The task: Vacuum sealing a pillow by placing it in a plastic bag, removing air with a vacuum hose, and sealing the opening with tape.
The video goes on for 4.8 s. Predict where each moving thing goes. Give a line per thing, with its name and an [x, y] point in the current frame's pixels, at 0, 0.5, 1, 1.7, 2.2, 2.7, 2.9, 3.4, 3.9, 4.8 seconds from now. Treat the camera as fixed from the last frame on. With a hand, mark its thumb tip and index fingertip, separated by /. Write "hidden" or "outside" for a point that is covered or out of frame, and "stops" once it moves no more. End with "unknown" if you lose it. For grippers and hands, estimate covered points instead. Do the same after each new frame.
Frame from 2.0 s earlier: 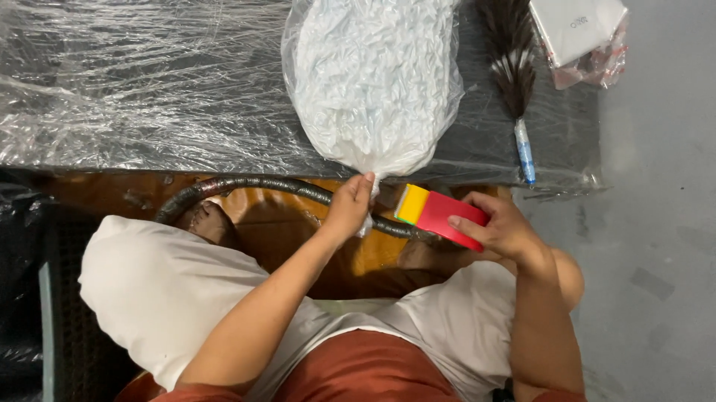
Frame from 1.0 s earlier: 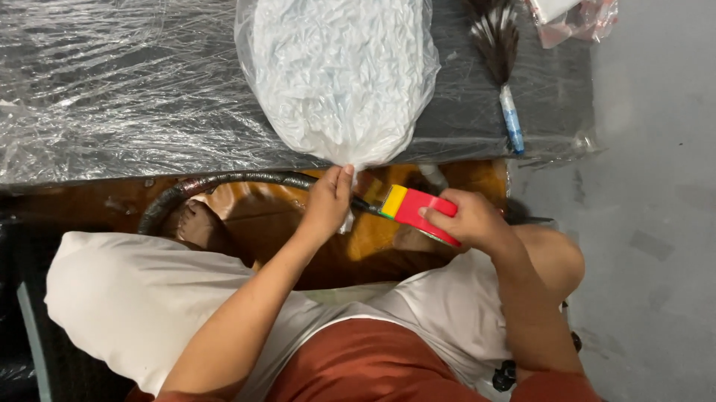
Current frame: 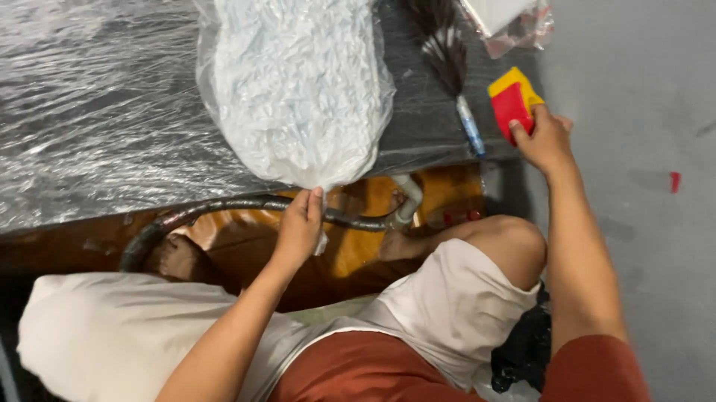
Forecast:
white pillow in clear plastic bag: [295, 80] [298, 82] [295, 82] [301, 83] [307, 91] [308, 93] [310, 92] [305, 94] [305, 97] [301, 103]
left hand: [319, 191]/[324, 205] [318, 190]/[326, 209] [316, 188]/[328, 211] [322, 190]/[334, 215] [318, 196]/[342, 213] [324, 205]/[343, 213] [331, 208]/[345, 215] [346, 217]/[347, 218] [345, 210]/[355, 208] [349, 213]/[346, 217]
right hand: [512, 126]/[528, 116] [432, 159]/[434, 150] [351, 204]/[347, 203] [334, 206]/[331, 197] [324, 213]/[319, 213] [366, 229]/[378, 230] [302, 228]/[322, 209] [302, 205]/[303, 205] [364, 202]/[369, 201] [361, 204]/[357, 202]

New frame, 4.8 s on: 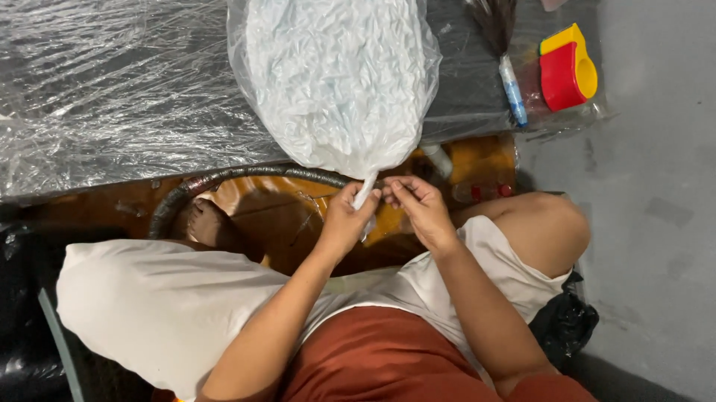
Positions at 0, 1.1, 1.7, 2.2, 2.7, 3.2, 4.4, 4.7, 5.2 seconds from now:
white pillow in clear plastic bag: [333, 67] [337, 72] [334, 71] [336, 72] [336, 73] [338, 73] [337, 32] stops
left hand: [380, 193]/[375, 196] [379, 190]/[377, 194] [379, 190]/[379, 193] [378, 190]/[380, 192] [379, 189]/[382, 192] [378, 189]/[384, 198] [375, 180]/[380, 205] stops
right hand: [393, 183]/[388, 180] [399, 188]/[393, 186] [398, 185]/[400, 172] [393, 190]/[389, 184] [390, 188]/[390, 202] [382, 200]/[388, 182] [385, 189]/[386, 181] [380, 192]/[380, 181] [375, 200]/[365, 175]

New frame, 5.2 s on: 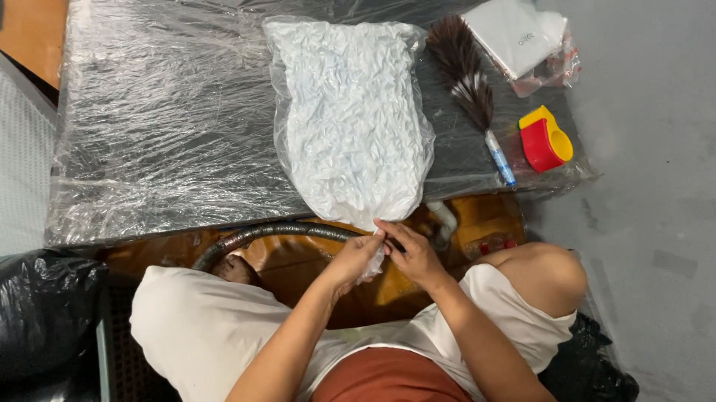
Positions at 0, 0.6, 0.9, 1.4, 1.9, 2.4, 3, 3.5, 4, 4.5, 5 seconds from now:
white pillow in clear plastic bag: [351, 121] [355, 121] [367, 119] [383, 128] [371, 117] [359, 113] [355, 101] [355, 102] [355, 104] [352, 126] [354, 116]
left hand: [384, 231]/[384, 252] [379, 247]/[359, 244] [387, 264]/[384, 250] [407, 213]/[425, 178] [385, 202]/[389, 177] [384, 174]/[369, 159] [372, 163]/[370, 128] [372, 184]/[362, 138] [374, 176]/[363, 143] [389, 194]/[364, 162] [389, 141]/[357, 119]
right hand: [384, 244]/[373, 222] [389, 235]/[369, 223] [401, 225]/[402, 207] [413, 211]/[417, 204] [395, 224]/[391, 197] [381, 188]/[375, 150] [382, 187]/[373, 149] [383, 173]/[376, 142] [385, 191]/[389, 128] [384, 200]/[385, 139] [387, 167]/[381, 136]

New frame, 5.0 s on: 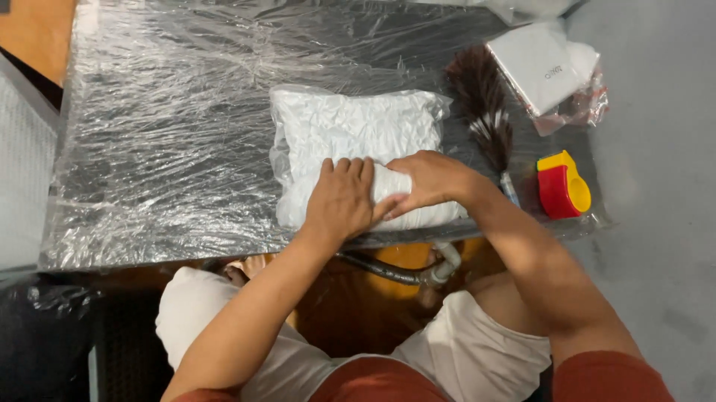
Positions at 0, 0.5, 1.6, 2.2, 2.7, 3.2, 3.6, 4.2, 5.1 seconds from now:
white pillow in clear plastic bag: [364, 159] [357, 141] [365, 119] [372, 109] [374, 112] [372, 110] [370, 111] [372, 118] [366, 120]
left hand: [399, 195]/[366, 162] [373, 135]/[355, 151] [368, 64]/[351, 69] [360, 63]/[361, 75] [357, 67]/[355, 77] [366, 48]/[360, 62] [368, 42]/[362, 64] [367, 60]/[345, 79] [358, 58]/[346, 85]
right hand: [395, 217]/[391, 176] [378, 176]/[389, 133] [375, 75]/[382, 70] [369, 53]/[383, 67] [372, 52]/[384, 70] [381, 44]/[387, 72] [379, 46]/[392, 78] [379, 62]/[394, 83] [375, 66]/[385, 84]

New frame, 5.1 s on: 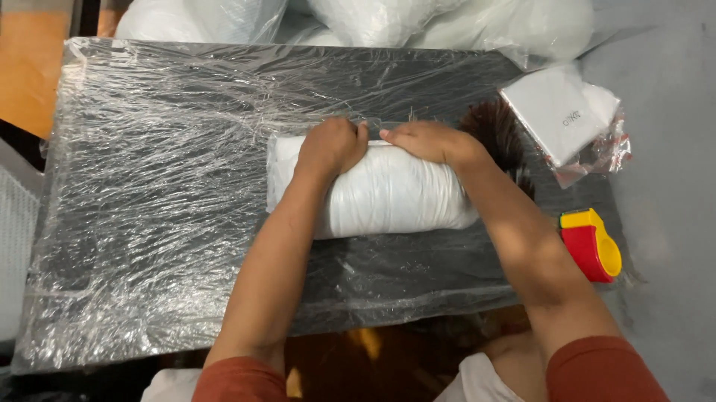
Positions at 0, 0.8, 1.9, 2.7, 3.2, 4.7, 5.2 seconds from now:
white pillow in clear plastic bag: [373, 185] [391, 254] [405, 232] [403, 238] [410, 241] [397, 245] [395, 248]
red and yellow tape dispenser: [591, 245] [591, 245] [591, 245] [591, 245] [587, 227] [472, 226] [440, 231]
left hand: [363, 125]/[351, 148] [395, 317]/[385, 217] [399, 287]/[404, 230] [404, 273]/[425, 248] [395, 268]/[425, 252] [398, 268]/[422, 251] [401, 271]/[416, 250]
right hand: [382, 133]/[391, 144] [413, 263]/[417, 235] [438, 277]/[426, 238] [428, 274]/[434, 245] [578, 230]/[618, 226] [507, 201]/[498, 212] [439, 209]/[442, 214]

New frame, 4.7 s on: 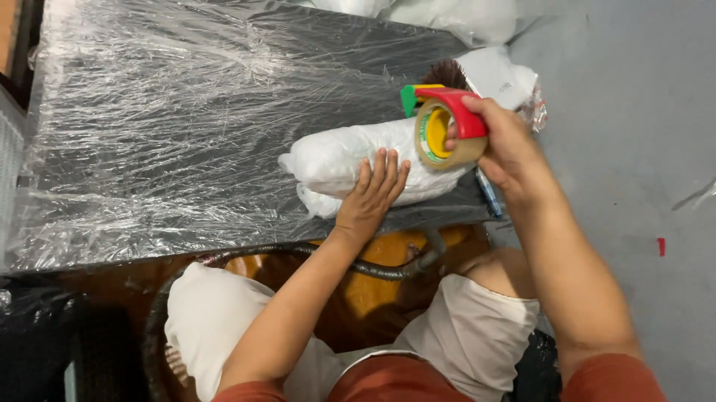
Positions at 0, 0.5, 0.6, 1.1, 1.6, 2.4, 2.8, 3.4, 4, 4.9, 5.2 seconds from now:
white pillow in clear plastic bag: [386, 160] [384, 163] [385, 165] [385, 166] [386, 163] [388, 158] [387, 165] [389, 173] [396, 176] [383, 168] [383, 171]
red and yellow tape dispenser: [447, 125] [421, 142] [421, 142] [421, 145] [415, 163] [416, 259] [408, 259] [409, 269] [389, 297] [519, 171] [528, 169]
left hand: [387, 182]/[407, 160] [390, 182]/[402, 162] [390, 183]/[402, 161] [380, 182]/[393, 155] [376, 175]/[384, 150] [377, 170]/[382, 146] [378, 175]/[383, 150] [405, 234]/[385, 174] [400, 220]/[392, 174] [390, 217]/[381, 166] [390, 218]/[381, 167]
right hand: [473, 93]/[465, 111] [422, 116]/[422, 128] [423, 115]/[422, 127] [425, 117]/[422, 132] [402, 161]/[403, 174] [422, 276]/[417, 274] [413, 267]/[407, 272] [407, 277]/[401, 282] [397, 296]/[390, 298] [505, 183]/[521, 182] [546, 144]/[557, 129]

